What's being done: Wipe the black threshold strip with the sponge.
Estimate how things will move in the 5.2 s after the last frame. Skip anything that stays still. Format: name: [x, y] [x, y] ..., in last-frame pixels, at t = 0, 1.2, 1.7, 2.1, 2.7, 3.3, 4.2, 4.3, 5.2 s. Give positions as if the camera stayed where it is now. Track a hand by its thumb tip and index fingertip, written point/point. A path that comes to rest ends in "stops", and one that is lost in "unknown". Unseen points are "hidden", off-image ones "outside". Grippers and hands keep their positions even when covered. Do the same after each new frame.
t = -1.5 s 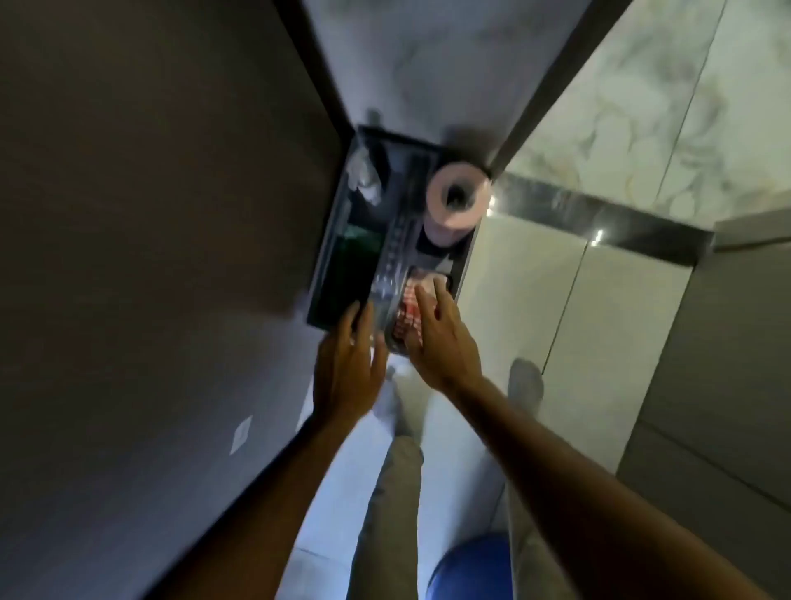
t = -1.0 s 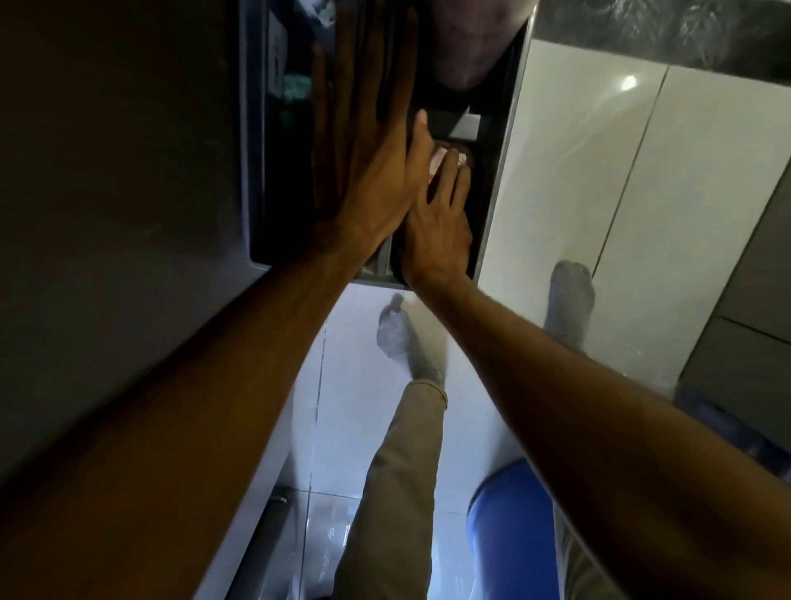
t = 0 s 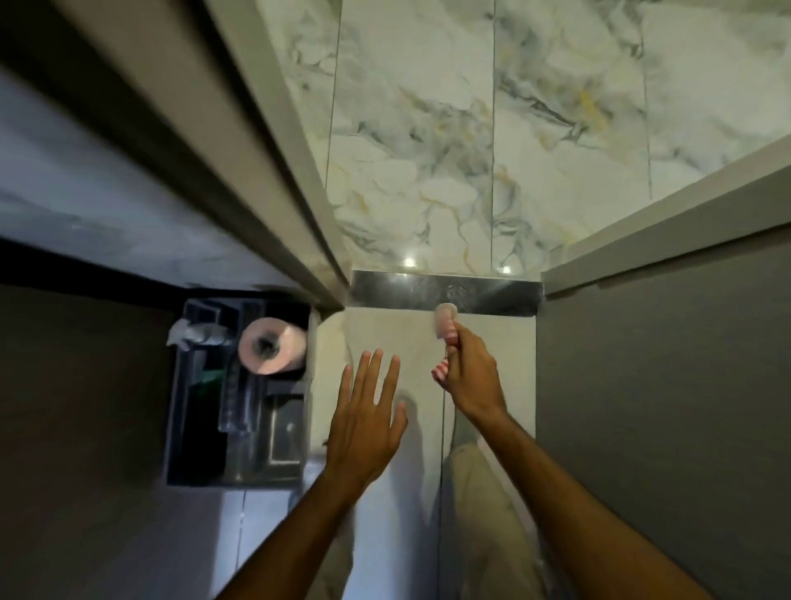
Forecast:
red and white checkered sponge: [446, 335] [417, 304] [408, 297] [384, 310] [409, 289] [433, 290] [484, 317] [485, 295] [515, 314]
left hand: [405, 398]/[393, 361] [391, 337]/[380, 319] [383, 339]/[368, 323] [379, 340]/[363, 324] [384, 340]/[369, 322] [405, 341]/[396, 321] [425, 337]/[417, 316] [426, 338]/[419, 316] [434, 338]/[430, 316]
right hand: [435, 351]/[445, 327] [410, 314]/[412, 294] [404, 313]/[402, 293] [389, 325]/[379, 307] [399, 297]/[402, 277] [422, 298]/[428, 279] [472, 321]/[483, 303] [470, 299]/[483, 283] [504, 316]/[517, 300]

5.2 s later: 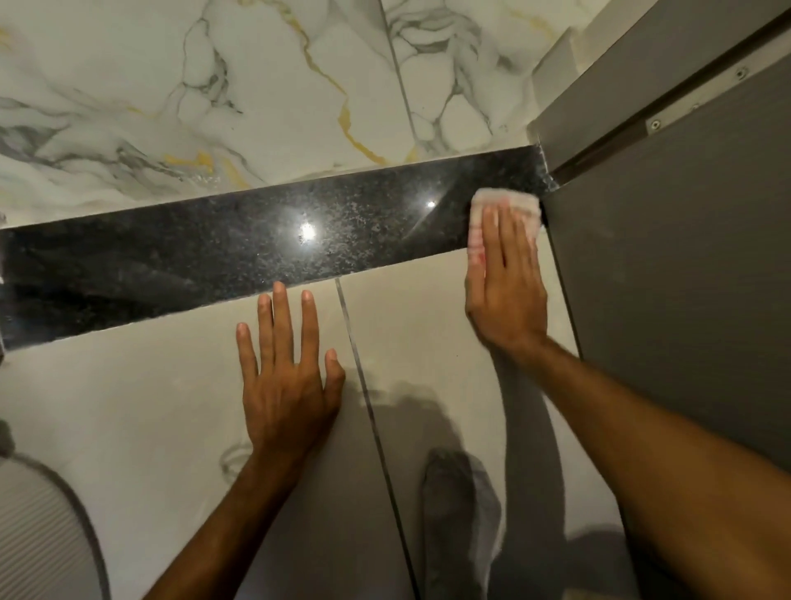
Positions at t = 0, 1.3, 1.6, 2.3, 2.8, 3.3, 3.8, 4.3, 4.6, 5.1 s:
red and white checkered sponge: [504, 229] [199, 271] [323, 202] [141, 202] [204, 210] [92, 222] [48, 240] [45, 284] [83, 228] [291, 455]
left hand: [324, 351]/[294, 297] [206, 397]/[149, 359] [189, 403]/[131, 365] [187, 403]/[125, 372] [188, 403]/[129, 371] [190, 402]/[129, 370] [196, 404]/[121, 374] [194, 408]/[133, 379] [181, 407]/[100, 384] [141, 536]/[85, 468]
right hand: [479, 243]/[500, 194] [203, 328]/[176, 270] [277, 224]/[301, 167] [120, 237]/[116, 174] [158, 240]/[181, 183] [62, 254]/[58, 198] [68, 313]/[35, 246] [57, 347]/[25, 289] [66, 291]/[61, 220] [267, 504]/[276, 422]

